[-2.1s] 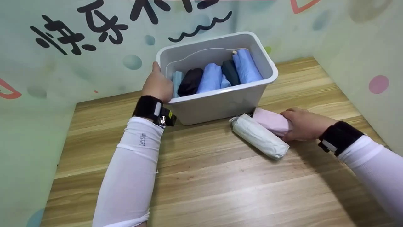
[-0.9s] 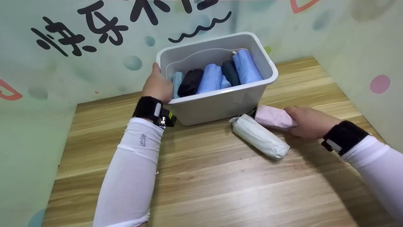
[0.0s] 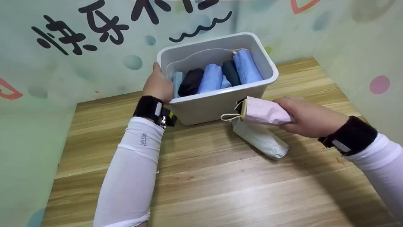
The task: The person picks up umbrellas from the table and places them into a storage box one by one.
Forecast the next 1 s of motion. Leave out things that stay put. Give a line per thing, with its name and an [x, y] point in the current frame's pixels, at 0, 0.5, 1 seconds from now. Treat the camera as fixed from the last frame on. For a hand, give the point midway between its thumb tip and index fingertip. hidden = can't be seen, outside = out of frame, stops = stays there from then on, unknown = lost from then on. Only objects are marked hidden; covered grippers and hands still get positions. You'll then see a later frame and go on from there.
pink folded umbrella: [268, 112] [250, 90] hidden
right hand: [274, 113] [253, 94] unknown

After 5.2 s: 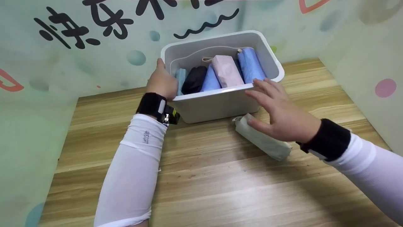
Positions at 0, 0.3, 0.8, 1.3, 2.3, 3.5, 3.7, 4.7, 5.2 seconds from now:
pale green folded umbrella: [263, 139] [263, 139] [262, 136] [261, 135] [260, 136] [253, 136] [251, 136] [225, 99] [209, 63]
right hand: [246, 103] [252, 123] [256, 136] [261, 137] [261, 135] [258, 135] [256, 136] [233, 101] [218, 68]

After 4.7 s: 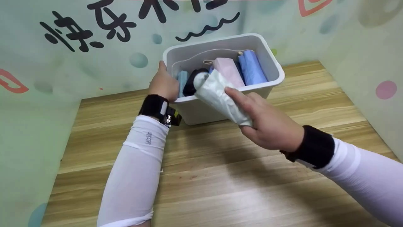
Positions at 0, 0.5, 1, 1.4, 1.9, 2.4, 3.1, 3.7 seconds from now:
pale green folded umbrella: [227, 100] [210, 64] [204, 58] [203, 60] [205, 71] stops
right hand: [234, 102] [220, 70] [207, 60] [203, 61] [201, 73] [200, 81] [203, 87] [203, 79]

